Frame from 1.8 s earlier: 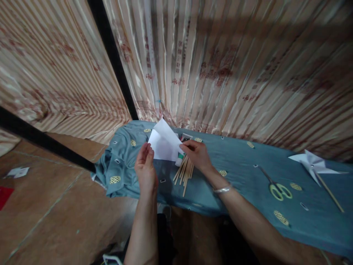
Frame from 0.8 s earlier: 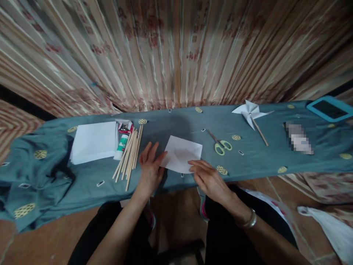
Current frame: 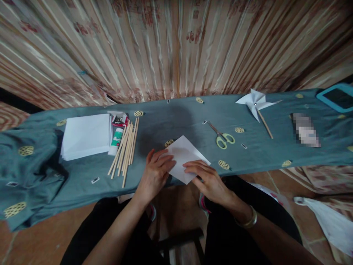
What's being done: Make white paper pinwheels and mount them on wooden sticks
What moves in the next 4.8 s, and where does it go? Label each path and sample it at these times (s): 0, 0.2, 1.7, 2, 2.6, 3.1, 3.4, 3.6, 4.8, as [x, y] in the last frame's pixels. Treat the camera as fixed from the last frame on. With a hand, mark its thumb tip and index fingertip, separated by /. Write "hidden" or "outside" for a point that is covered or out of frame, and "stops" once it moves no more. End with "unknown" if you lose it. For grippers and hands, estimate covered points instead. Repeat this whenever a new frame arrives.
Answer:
white square paper sheet: [185, 158] [183, 153] [180, 148] [180, 147] [180, 147] [180, 148] [181, 147] [182, 147] [182, 152]
left hand: [168, 168]/[177, 162] [173, 169]/[176, 166] [184, 171]/[186, 155] [185, 170]/[185, 154] [185, 170]/[183, 154] [185, 171]/[183, 154] [185, 171]/[182, 154] [185, 171]/[182, 154] [170, 181]/[167, 161]
right hand: [193, 173]/[184, 172] [193, 166]/[192, 162] [190, 149]/[191, 147] [190, 148]/[190, 146] [190, 148]/[191, 146] [190, 148]/[191, 146] [192, 146]/[193, 140] [189, 159]/[182, 155] [203, 169]/[201, 158]

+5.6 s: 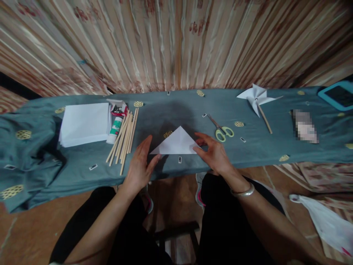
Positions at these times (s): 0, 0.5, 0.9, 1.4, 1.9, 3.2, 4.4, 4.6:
white square paper sheet: [180, 143] [175, 152] [170, 142] [160, 124] [170, 118] [181, 125] [170, 118] [162, 113]
green-handled scissors: [221, 130] [221, 130] [221, 130] [219, 128] [218, 130] [198, 128] [189, 131] [189, 132]
left hand: [160, 155]/[153, 136] [161, 150]/[157, 134] [159, 147]/[159, 155] [161, 136]/[160, 138] [170, 133]/[164, 127] [181, 133]/[176, 131] [175, 127]/[171, 129] [173, 125]/[165, 120]
right hand: [195, 147]/[193, 136] [192, 139]/[188, 139] [190, 134]/[186, 130] [221, 133]/[222, 129] [221, 135]/[219, 132] [194, 129]/[196, 123] [185, 137]/[187, 126] [184, 139]/[187, 129]

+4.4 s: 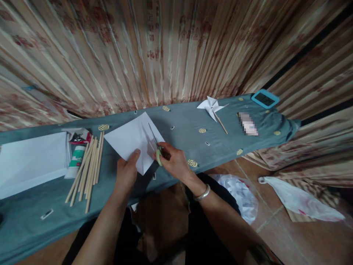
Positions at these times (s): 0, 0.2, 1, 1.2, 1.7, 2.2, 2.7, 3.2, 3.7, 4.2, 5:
white square paper sheet: [137, 140] [126, 138] [115, 134] [109, 134] [107, 138] [115, 137] [120, 139] stops
green-handled scissors: [158, 148] [159, 149] [154, 155] [150, 160] [142, 172] stops
left hand: [142, 149]/[140, 150] [139, 148]/[131, 144] [134, 145]/[122, 139] [129, 144]/[116, 136] [123, 148]/[113, 140] [128, 150]/[123, 143] [132, 151]/[127, 147] [132, 152]/[127, 146] [132, 152]/[127, 147] stops
right hand: [154, 155]/[155, 144] [154, 157]/[156, 146] [148, 161]/[148, 155] [146, 167]/[146, 161] [146, 180]/[142, 174] [148, 180]/[144, 176] [150, 179]/[144, 174] [149, 180]/[144, 175] stops

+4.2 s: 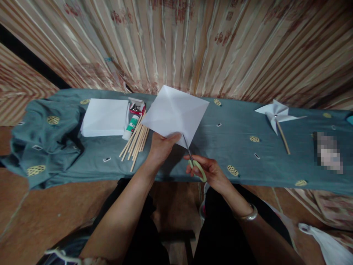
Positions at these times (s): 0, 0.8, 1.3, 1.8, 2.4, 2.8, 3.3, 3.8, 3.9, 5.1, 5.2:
left hand: [182, 133]/[177, 130] [182, 133]/[177, 129] [182, 133]/[177, 130] [183, 133]/[176, 131] [188, 131]/[179, 125] [183, 128]/[178, 125] [179, 129]/[173, 123] [177, 131]/[174, 125] [177, 130]/[174, 125] [182, 134]/[177, 130] [182, 134]/[176, 130]
right hand: [191, 169]/[184, 159] [190, 168]/[184, 159] [190, 168]/[184, 159] [188, 169]/[184, 159] [188, 162]/[182, 154] [187, 163]/[181, 153] [185, 164]/[180, 155] [185, 165]/[181, 157] [186, 165]/[182, 156] stops

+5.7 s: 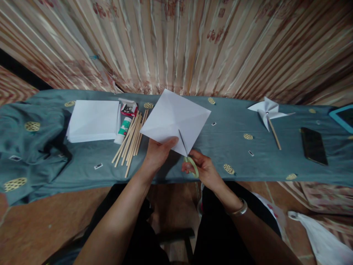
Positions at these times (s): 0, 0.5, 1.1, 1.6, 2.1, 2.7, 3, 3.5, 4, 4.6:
white square paper sheet: [175, 121] [177, 123] [177, 123] [176, 123] [176, 123] [165, 119] [167, 121] [191, 141] [189, 127] [164, 108]
green-handled scissors: [188, 156] [189, 156] [189, 156] [188, 156] [188, 156] [188, 163] [223, 144] [217, 137] [216, 134] [194, 162]
left hand: [179, 138]/[173, 133] [179, 139]/[174, 134] [180, 139]/[174, 136] [180, 140]/[174, 135] [180, 140]/[174, 134] [169, 134]/[163, 125] [169, 138]/[163, 128] [181, 149]/[180, 148] [190, 142]/[184, 136] [169, 126]/[159, 113]
right hand: [184, 165]/[182, 158] [184, 164]/[181, 158] [184, 164]/[182, 158] [183, 164]/[181, 158] [184, 163]/[181, 158] [189, 174]/[182, 166] [223, 151]/[211, 146] [205, 146]/[209, 143] [204, 136]/[208, 139] [198, 172]/[185, 167]

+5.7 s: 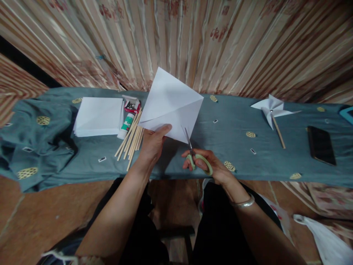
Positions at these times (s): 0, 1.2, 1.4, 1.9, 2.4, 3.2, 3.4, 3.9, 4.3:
white square paper sheet: [170, 107] [168, 105] [168, 105] [174, 109] [173, 109] [178, 113] [178, 112] [180, 116] [179, 116]
left hand: [176, 125]/[167, 112] [171, 125]/[163, 113] [171, 125]/[163, 114] [176, 128]/[169, 117] [176, 127]/[169, 117] [179, 130]/[174, 127] [179, 130]/[173, 126] [181, 133]/[175, 128] [181, 133]/[176, 128]
right hand: [193, 161]/[183, 157] [187, 165]/[183, 157] [186, 165]/[183, 157] [187, 163]/[183, 157] [186, 163]/[183, 156] stops

